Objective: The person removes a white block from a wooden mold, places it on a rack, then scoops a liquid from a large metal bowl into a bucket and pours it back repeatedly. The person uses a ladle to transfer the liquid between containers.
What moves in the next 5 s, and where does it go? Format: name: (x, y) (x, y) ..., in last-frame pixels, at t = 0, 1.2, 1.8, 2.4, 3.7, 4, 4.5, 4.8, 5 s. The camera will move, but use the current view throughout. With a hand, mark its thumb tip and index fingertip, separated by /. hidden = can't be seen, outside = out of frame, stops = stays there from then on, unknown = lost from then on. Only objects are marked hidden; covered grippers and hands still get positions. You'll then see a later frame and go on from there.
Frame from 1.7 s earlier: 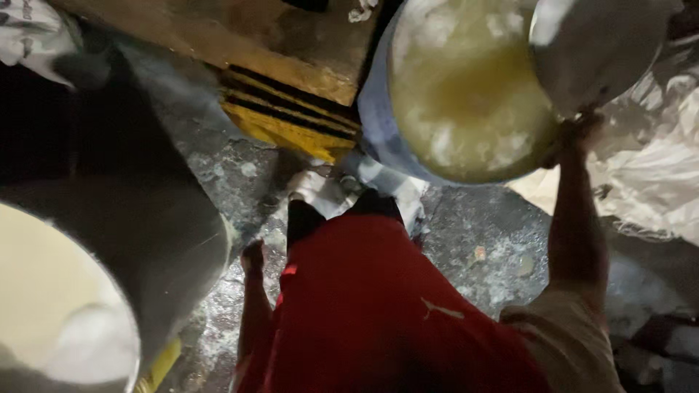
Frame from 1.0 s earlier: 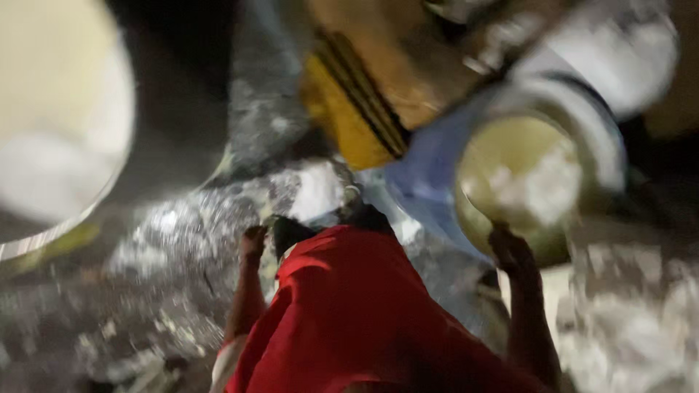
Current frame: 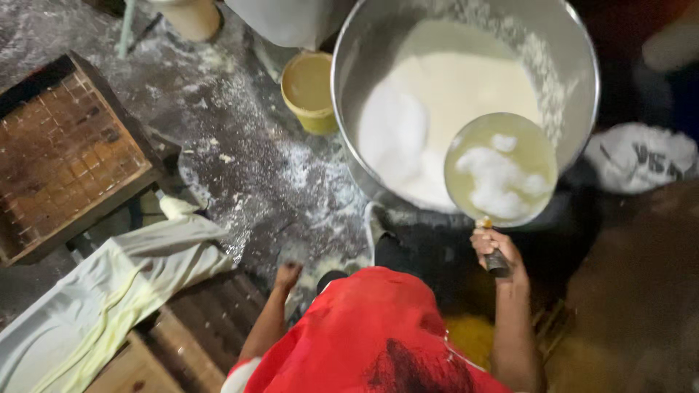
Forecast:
large metal ladle with dark handle: (500, 170) (453, 122) (591, 227) outside outside (551, 341) (479, 142) (441, 113) (432, 119)
left hand: (311, 255)/(306, 262) (314, 245)/(309, 251) (316, 251)/(311, 255) (375, 282)/(371, 282) (346, 296)/(336, 294) (329, 262)/(320, 261) (302, 266)/(296, 275) (308, 273)/(309, 285) (315, 270)/(314, 283)
right hand: (480, 227)/(482, 229) (459, 162)/(460, 166) (512, 264)/(510, 275) outside outside (501, 379)/(505, 386) (463, 199)/(469, 204) (430, 163)/(437, 167) (419, 160)/(430, 163)

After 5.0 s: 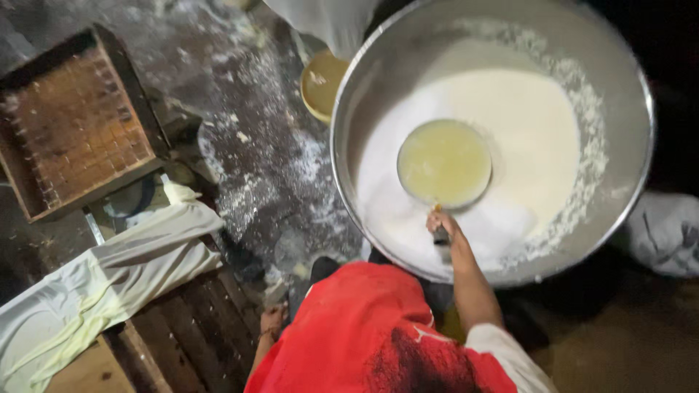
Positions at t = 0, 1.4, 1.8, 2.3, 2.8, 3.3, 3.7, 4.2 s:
large metal ladle with dark handle: (444, 165) outside outside outside outside (510, 330) (462, 189) (443, 161)
left hand: (293, 289)/(291, 298) (317, 307)/(316, 304) (407, 377)/(407, 371) (379, 358)/(375, 350) (327, 293)/(321, 287) (333, 213)/(330, 204) (351, 149)/(312, 146) (353, 165)/(326, 161)
right hand: (419, 206)/(430, 212) outside outside outside outside (466, 368)/(469, 378) (438, 234)/(443, 240) (425, 203)/(437, 215)

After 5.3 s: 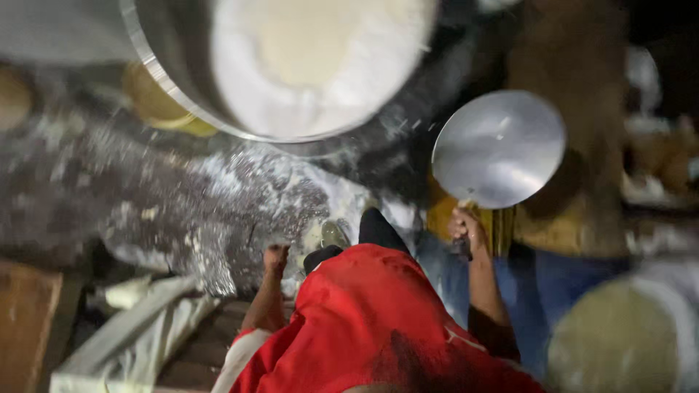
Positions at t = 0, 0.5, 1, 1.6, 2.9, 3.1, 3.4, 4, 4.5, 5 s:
large metal ladle with dark handle: (499, 150) (676, 385) (605, 372) (620, 326) (292, 46) (297, 56) (315, 53) (462, 45) (598, 266) outside
left hand: (291, 237)/(291, 243) (351, 216)/(344, 223) (404, 249)/(400, 246) (337, 245)/(332, 249) (265, 255)/(270, 257) (270, 248)/(273, 253) (263, 237)/(269, 243) (268, 228)/(271, 237) (315, 236)/(316, 240) (394, 241)/(394, 240)
right hand: (454, 204)/(460, 216) (609, 389)/(601, 384) (561, 371)/(555, 368) (554, 357)/(553, 362) (313, 99)/(320, 101) (316, 104)/(321, 102) (345, 92)/(348, 94) (431, 121)/(435, 125) (523, 280)/(515, 291) outside

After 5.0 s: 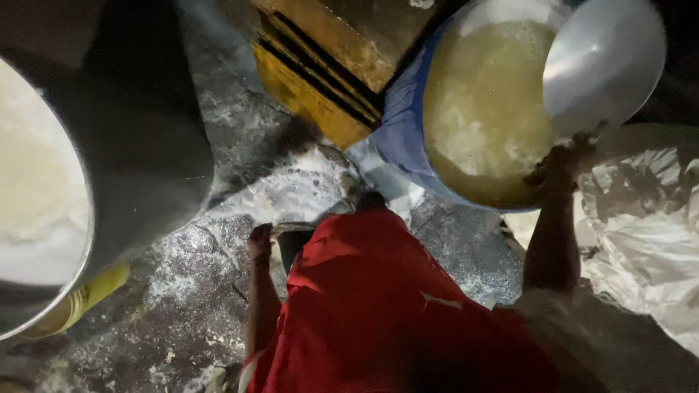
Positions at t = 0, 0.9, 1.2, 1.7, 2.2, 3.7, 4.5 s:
large metal ladle with dark handle: (603, 68) (463, 79) (314, 93) (33, 156) outside (269, 96) (576, 74)
left hand: (267, 216)/(271, 213) (261, 250)/(265, 254) (240, 285)/(246, 288) (191, 328)/(206, 326) (178, 342)/(191, 336) (236, 274)/(244, 280) (274, 202)/(278, 200)
right hand: (570, 127)/(565, 139) (457, 149)/(465, 152) (339, 147)/(351, 148) (122, 181)/(128, 176) (35, 228)/(37, 223) (285, 163)/(297, 167) (541, 129)/(542, 132)

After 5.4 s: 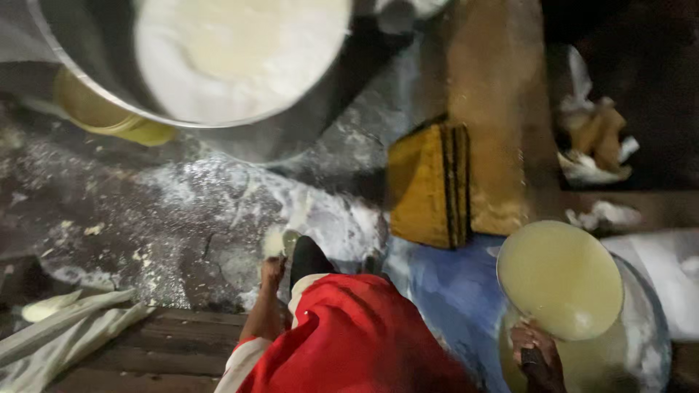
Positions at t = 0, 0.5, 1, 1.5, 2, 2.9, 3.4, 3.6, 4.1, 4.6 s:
large metal ladle with dark handle: (560, 279) (375, 112) (217, 29) (221, 48) (253, 45) (256, 2) outside outside (218, 11) (289, 40)
left hand: (291, 251)/(287, 262) (202, 236)/(204, 244) (214, 274)/(216, 274) (184, 250)/(192, 254) (148, 123)/(140, 124) (151, 118)/(138, 110) (125, 114)/(98, 100) (126, 121)/(109, 112) (128, 120)/(102, 111) (95, 55)/(48, 54)
right hand: (516, 322)/(517, 319) (378, 171)/(381, 171) (246, 87)/(248, 86) (242, 95)/(246, 92) (275, 89)/(274, 84) (275, 47)/outside outside outside (221, 10)/(236, 0) (297, 51)/(311, 37)

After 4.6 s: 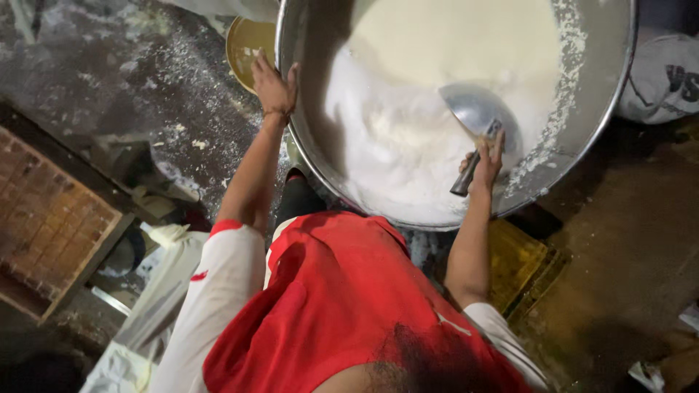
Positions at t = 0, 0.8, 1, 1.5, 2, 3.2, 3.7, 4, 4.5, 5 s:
large metal ladle with dark handle: (481, 120) (435, 76) (415, 49) (378, 46) (449, 87) (422, 62) (376, 39) (393, 73) (485, 117) (459, 126)
left hand: (299, 62)/(259, 44) (330, 83)/(313, 62) (327, 79)/(313, 57) (305, 64)/(290, 40) (291, 55)/(278, 31) (326, 81)/(320, 60) (310, 63)/(302, 44) (298, 49)/(283, 26) (295, 53)/(285, 35) (320, 73)/(309, 55)
right hand: (482, 141)/(503, 128) (435, 95)/(440, 97) (417, 72)/(430, 69) (393, 75)/(406, 54) (461, 119)/(476, 96) (425, 94)/(440, 88) (386, 75)/(404, 54) (413, 101)/(424, 76) (491, 149)/(511, 129) (458, 154)/(451, 153)

